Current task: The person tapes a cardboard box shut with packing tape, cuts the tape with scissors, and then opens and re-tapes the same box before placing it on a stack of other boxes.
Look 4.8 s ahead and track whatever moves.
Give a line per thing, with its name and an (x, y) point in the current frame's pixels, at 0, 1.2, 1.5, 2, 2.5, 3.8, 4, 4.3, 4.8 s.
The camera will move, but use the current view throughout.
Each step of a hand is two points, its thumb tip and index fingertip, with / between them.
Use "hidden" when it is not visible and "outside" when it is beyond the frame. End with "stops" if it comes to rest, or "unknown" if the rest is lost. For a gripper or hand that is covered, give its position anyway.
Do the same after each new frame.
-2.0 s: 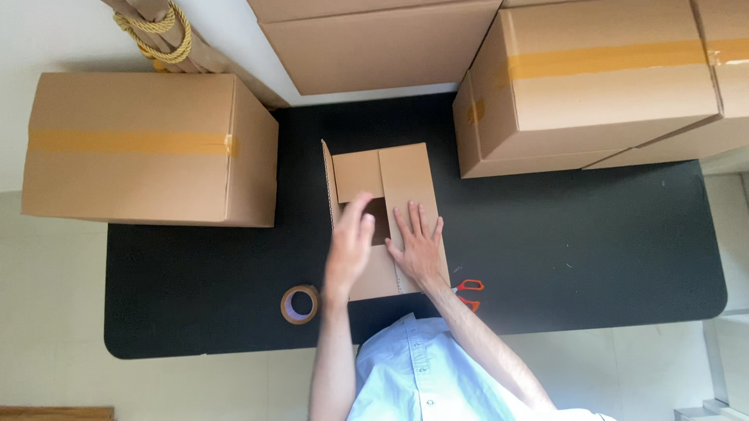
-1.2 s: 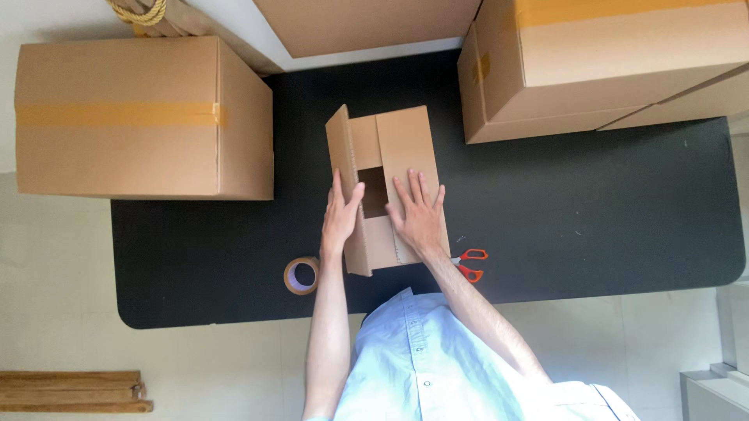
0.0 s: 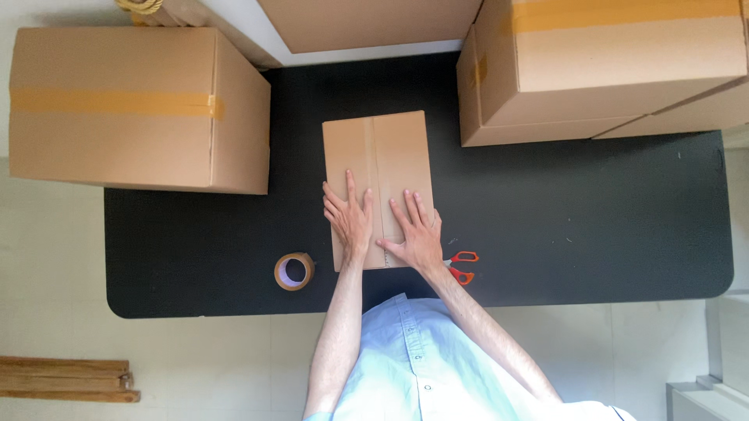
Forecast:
small cardboard box: (380, 191) (379, 203) stops
roll of brown packing tape: (294, 271) (288, 269) (285, 230) (365, 214) (361, 218) (366, 208) (364, 208) (364, 206) (363, 196)
left hand: (370, 191)/(348, 172) (312, 270)/(305, 265) (312, 242)/(301, 236) (379, 235)/(380, 216) (378, 236)/(383, 225) (385, 233)/(384, 223) (383, 233)/(382, 220) (384, 232)/(382, 220) (386, 223)/(382, 210)
right hand: (374, 241)/(390, 202) (369, 261)/(389, 212) (368, 264)/(390, 214) (366, 267)/(404, 211) (377, 230)/(378, 211) (385, 233)/(385, 232) (373, 237)/(379, 231) (380, 230)/(380, 228) (375, 224)/(377, 224)

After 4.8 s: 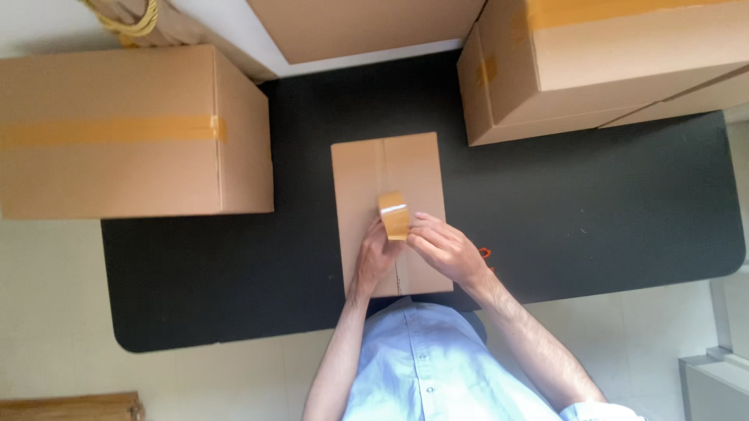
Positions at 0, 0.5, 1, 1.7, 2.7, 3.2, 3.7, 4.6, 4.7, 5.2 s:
left hand: (409, 235)/(403, 222) (391, 229)/(389, 231) (398, 234)/(396, 237) (407, 234)/(396, 250) (399, 186)/(390, 212) (388, 208)/(410, 233) (390, 208)/(413, 232) (394, 217)/(405, 219) (393, 225)/(388, 220) (403, 292)/(411, 259)
right hand: (405, 240)/(407, 240) (401, 256)/(400, 252) (396, 257)/(396, 256) (393, 128)/(400, 121) (386, 138)/(389, 134) (383, 150)/(390, 149) (378, 117)/(379, 134) (447, 167)/(419, 187) (443, 204)/(408, 215) (389, 233)/(387, 221)

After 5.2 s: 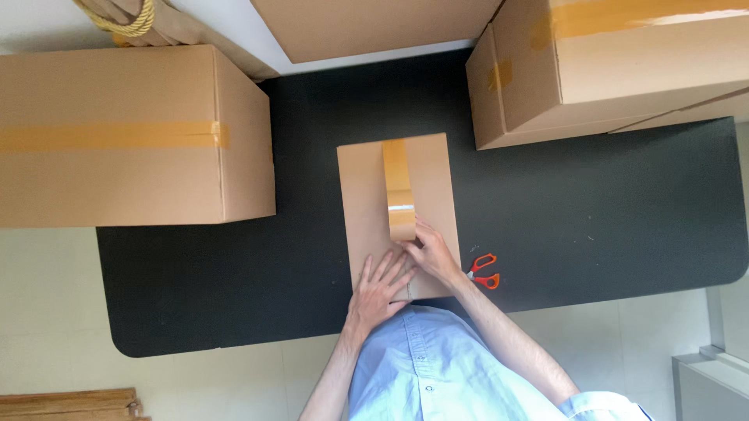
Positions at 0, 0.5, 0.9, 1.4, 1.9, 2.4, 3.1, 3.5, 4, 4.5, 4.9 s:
small cardboard box: (400, 219) (400, 208) (400, 200) (400, 198) (401, 197) (401, 197) (402, 196) (400, 190) (397, 187) stops
roll of brown packing tape: (401, 216) (404, 219) (406, 230) (412, 245) (418, 267) (417, 266) (417, 275) (421, 302) (420, 309) stops
left hand: (410, 302)/(418, 269) (416, 290)/(419, 260) (415, 283)/(417, 254) (418, 279)/(413, 247) (418, 282)/(415, 249) (417, 282)/(413, 249) (414, 280)/(412, 251) (409, 272)/(414, 242) (412, 269)/(411, 242) (415, 263)/(413, 238) (415, 263)/(409, 238)
right hand: (397, 242)/(395, 230) (401, 245)/(398, 231) (403, 250)/(401, 236) (412, 246)/(411, 253) (422, 256)/(418, 273) (421, 258)/(413, 265) (412, 270)/(412, 278) (423, 285)/(416, 302) (423, 291)/(417, 308) (431, 295)/(429, 312) (431, 298)/(430, 313)

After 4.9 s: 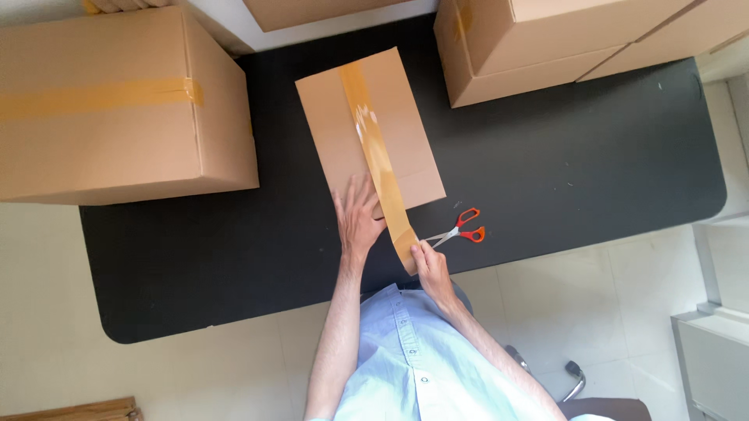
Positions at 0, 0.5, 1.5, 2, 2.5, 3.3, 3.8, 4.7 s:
roll of brown packing tape: (408, 251) (407, 250) (402, 235) (402, 235) (401, 237) (400, 244) (398, 247) (330, 264)
orange-handled scissors: (458, 230) (458, 230) (456, 231) (464, 233) (451, 237) (430, 225) (428, 225) (441, 231)
left hand: (396, 213)/(387, 188) (381, 224)/(366, 173) (407, 214)/(363, 170) (391, 238)/(381, 242) (403, 241)/(397, 234) (406, 246)/(399, 237) (404, 249)/(397, 240) (351, 264)/(343, 264)
right hand: (415, 246)/(416, 263) (412, 247)/(415, 261) (471, 240)/(465, 218) (476, 246)/(476, 234) (466, 260)/(460, 238) (447, 238)/(444, 225) (445, 233)/(440, 225) (456, 246)/(454, 230)

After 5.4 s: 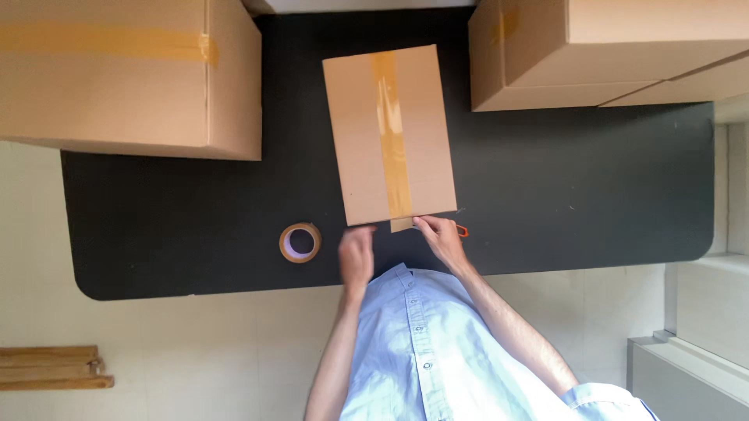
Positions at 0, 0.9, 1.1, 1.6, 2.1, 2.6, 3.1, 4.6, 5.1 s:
small cardboard box: (391, 134) (391, 134) (391, 134) (391, 134) (391, 134) (391, 134) (391, 134) (399, 145) (401, 173)
left hand: (368, 229)/(371, 230) (399, 215)/(397, 218) (403, 215)/(397, 219) (398, 228)/(380, 234) (403, 216)/(377, 194) (400, 215)/(377, 195) (391, 208)/(378, 195) (349, 197)/(338, 182) (353, 222)/(344, 206)
right hand: (416, 218)/(416, 232) (409, 217)/(407, 226) (408, 217)/(408, 228) (410, 217)/(410, 226) (408, 216)/(425, 217) (406, 215)/(421, 193) (402, 217)/(419, 181) (417, 74)/(405, 59) (436, 108)/(439, 84)

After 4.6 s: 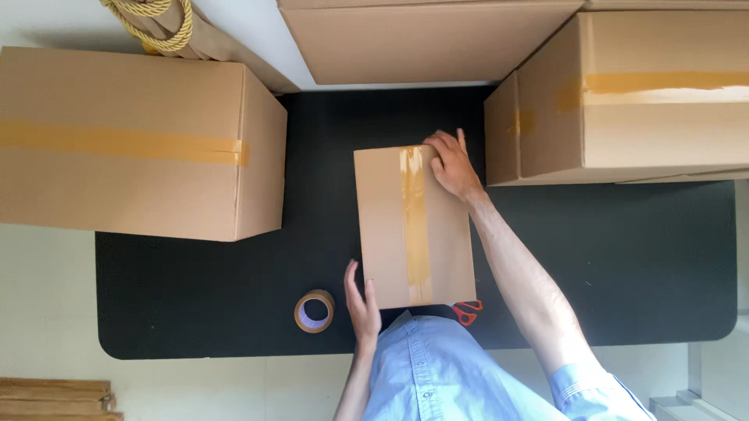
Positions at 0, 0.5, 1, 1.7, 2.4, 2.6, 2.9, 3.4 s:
small cardboard box: (415, 226) (417, 253) (409, 253) (420, 257) (428, 158) (432, 140) (436, 130) (435, 129)
left hand: (366, 280)/(355, 262) (369, 306)/(360, 283) (330, 283)/(327, 261) (358, 298)/(340, 274) (361, 184)/(348, 167) (364, 164)/(352, 148) (371, 151)/(358, 134) (350, 155)/(350, 144)
right hand: (435, 158)/(423, 144) (453, 193)/(457, 170) (475, 241)/(495, 221) (484, 285)/(497, 267) (486, 190)/(498, 185) (493, 166)/(516, 174) (494, 158)/(519, 177) (497, 166)/(514, 183)

